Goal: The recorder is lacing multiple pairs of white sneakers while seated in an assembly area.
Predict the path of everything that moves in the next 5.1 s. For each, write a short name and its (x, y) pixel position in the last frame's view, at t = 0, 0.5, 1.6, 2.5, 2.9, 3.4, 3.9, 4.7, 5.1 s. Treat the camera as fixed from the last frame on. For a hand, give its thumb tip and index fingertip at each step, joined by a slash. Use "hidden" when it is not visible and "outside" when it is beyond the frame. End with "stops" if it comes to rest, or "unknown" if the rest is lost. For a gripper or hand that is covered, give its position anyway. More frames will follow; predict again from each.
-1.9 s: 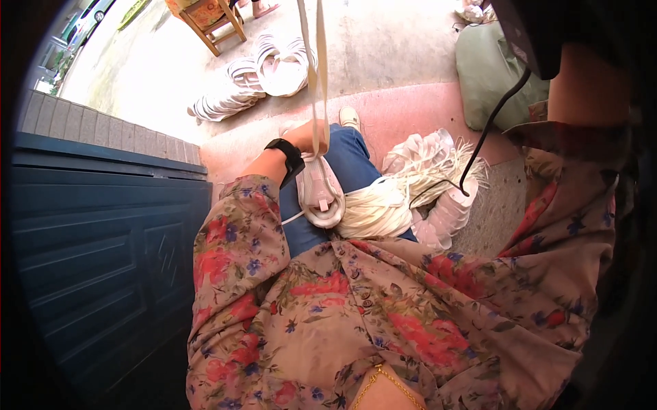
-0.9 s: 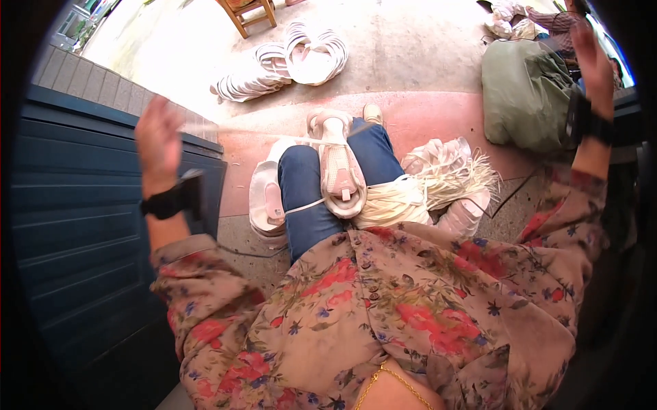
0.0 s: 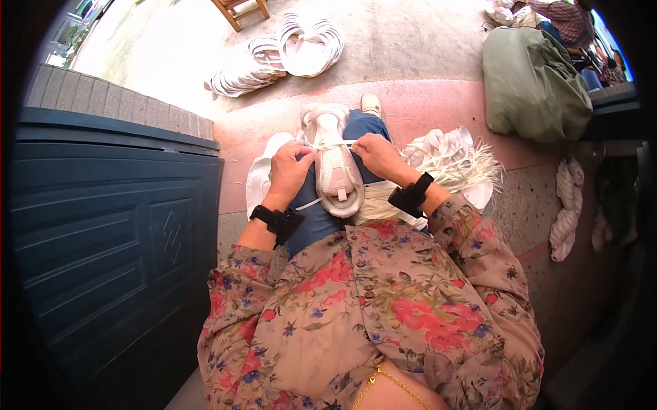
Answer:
white and pink sneaker upper: (336, 166) (336, 167) (336, 168) (336, 165) (332, 186) (335, 166) stops
flat cream shoelace: (333, 146) (330, 147) (331, 149) (353, 128) (369, 132) (353, 143) (334, 147) (333, 146) (341, 145)
left hand: (311, 151)/(309, 150) (309, 154)/(307, 157) (313, 164)/(313, 158) (337, 127)/(335, 118) (338, 133)/(341, 120) (322, 138)/(324, 134) (312, 144)/(305, 147) (304, 137)/(302, 126) (306, 145)/(309, 134)
right hand: (356, 146)/(357, 149) (355, 153)/(354, 156) (353, 158)/(352, 155) (343, 160)/(344, 158) (318, 163)/(317, 154) (598, 46)/(599, 49) (334, 166)/(333, 160) (334, 170)/(338, 169) unknown

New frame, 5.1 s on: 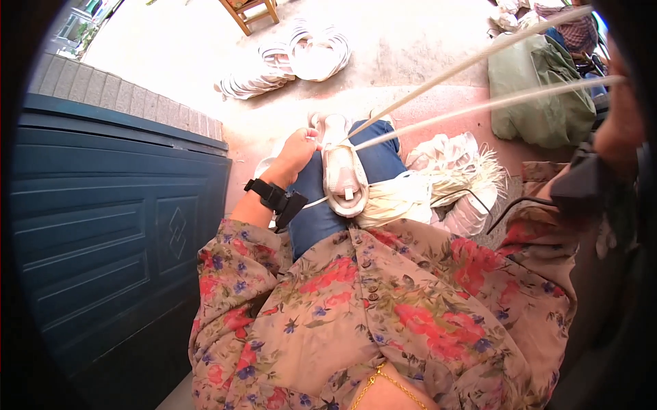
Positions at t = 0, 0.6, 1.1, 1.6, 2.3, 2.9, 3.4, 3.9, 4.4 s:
flat cream shoelace: (351, 143) (332, 149) (341, 146) (341, 152) (340, 153) (340, 151) stops
left hand: (314, 145)/(317, 135) (290, 126)/(296, 140) (112, 140)/(115, 137) (318, 166)/(318, 167) (318, 159)/(316, 162) (329, 168)/(322, 167) (328, 166)/(330, 164) (334, 143)/(333, 139) (326, 167)/(326, 166)

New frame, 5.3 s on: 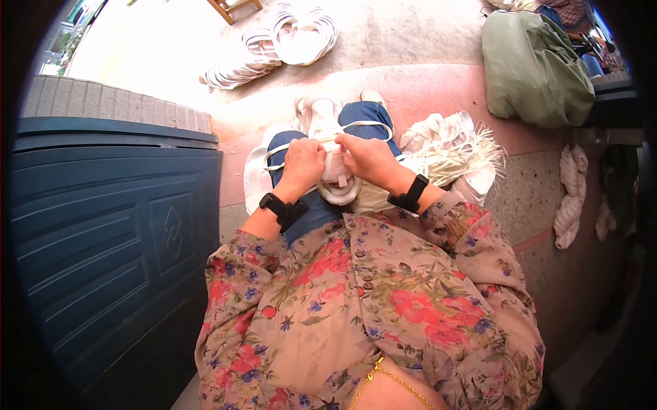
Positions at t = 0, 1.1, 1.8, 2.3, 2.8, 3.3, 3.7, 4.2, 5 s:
flat cream shoelace: (333, 138) (333, 135) (357, 144) (354, 144) (339, 134) (327, 139) (326, 138) (327, 138) (330, 144)
left hand: (322, 151)/(317, 152) (331, 149)/(327, 133) (360, 110)/(359, 120) (342, 145)/(337, 140) (342, 117)/(338, 122) (305, 131)/(306, 122) (311, 147)/(312, 131) (314, 150)/(315, 132) (252, 172)/(254, 163)
right hand: (347, 151)/(342, 140) (349, 151)/(344, 135) (372, 111)/(369, 120) (371, 126)/(365, 127) (348, 147)/(346, 147) (341, 145)/(339, 142) (341, 147)/(334, 139) (337, 145)/(331, 133) (367, 119)/(363, 128)

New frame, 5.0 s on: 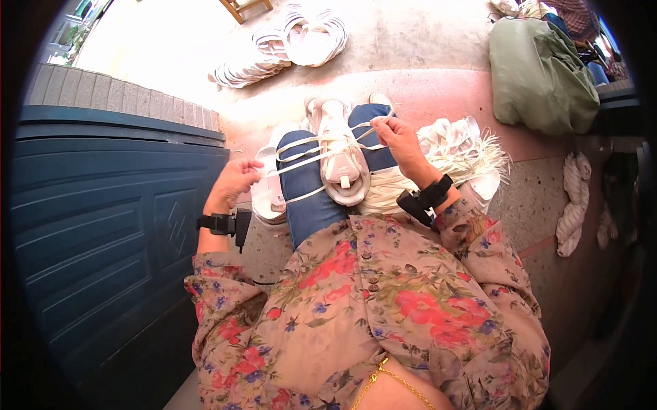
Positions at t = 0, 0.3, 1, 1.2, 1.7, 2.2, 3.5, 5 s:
left hand: (259, 171)/(261, 163) (293, 142)/(287, 134) (317, 125)/(316, 146) (329, 134)/(329, 147) (322, 158)/(317, 155) (314, 161)/(310, 162) (307, 151)/(309, 147) (324, 136)/(321, 137)
right hand: (376, 121)/(371, 130) (398, 116)/(384, 123) (519, 135)/(512, 139) (547, 153)/(545, 154) (495, 123)/(493, 128) (383, 111)/(377, 103) (368, 140)/(373, 140) (376, 153)/(384, 158)

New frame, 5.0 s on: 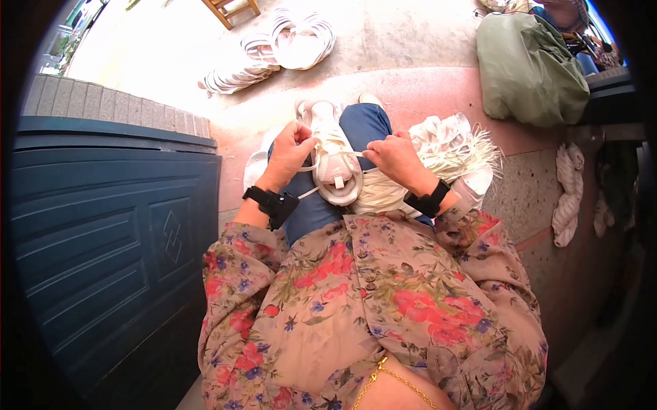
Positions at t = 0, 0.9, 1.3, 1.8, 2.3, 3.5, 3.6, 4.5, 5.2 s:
left hand: (316, 138)/(312, 139) (315, 159)/(309, 157) (305, 161)/(302, 172) (276, 122)/(283, 143) (274, 163)/(272, 153) (274, 159)/(279, 165) (291, 165)/(295, 172) (308, 156)/(307, 159) (316, 162)/(309, 159)
right hand: (368, 153)/(376, 157) (373, 150)/(364, 140) (367, 159)/(354, 147) (372, 109)/(361, 101) (400, 138)/(402, 126) (363, 155)/(362, 149) (362, 153)/(361, 148) (367, 151)/(369, 152) (352, 154)/(355, 158)

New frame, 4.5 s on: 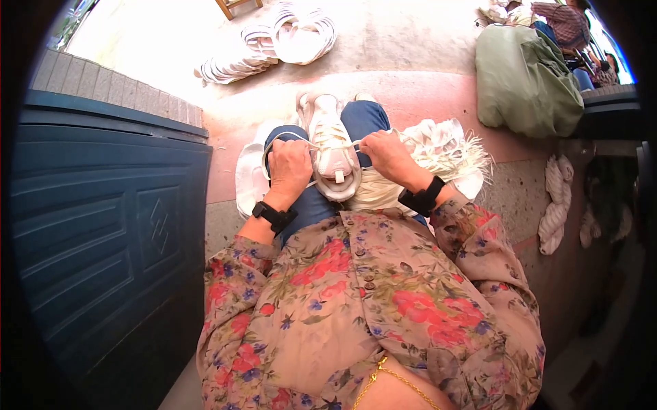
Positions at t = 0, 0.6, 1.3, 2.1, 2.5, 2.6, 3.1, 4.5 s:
flat cream shoelace: (332, 141) (330, 141) (332, 139) (342, 131) (328, 136) (346, 129) (341, 137) (328, 141)
left hand: (306, 149)/(305, 152) (314, 155)/(308, 152) (314, 153)/(312, 149) (344, 124)/(341, 107) (346, 117)/(339, 106) (353, 119)/(344, 108) (308, 142)/(313, 136) (291, 147)/(290, 143)
right hand: (366, 148)/(367, 149) (350, 150)/(353, 154) (362, 147)/(362, 142) (352, 160)/(349, 155) (343, 145)/(346, 141) (358, 114)/(367, 107) (510, 53)/(490, 39) (342, 154)/(348, 161)

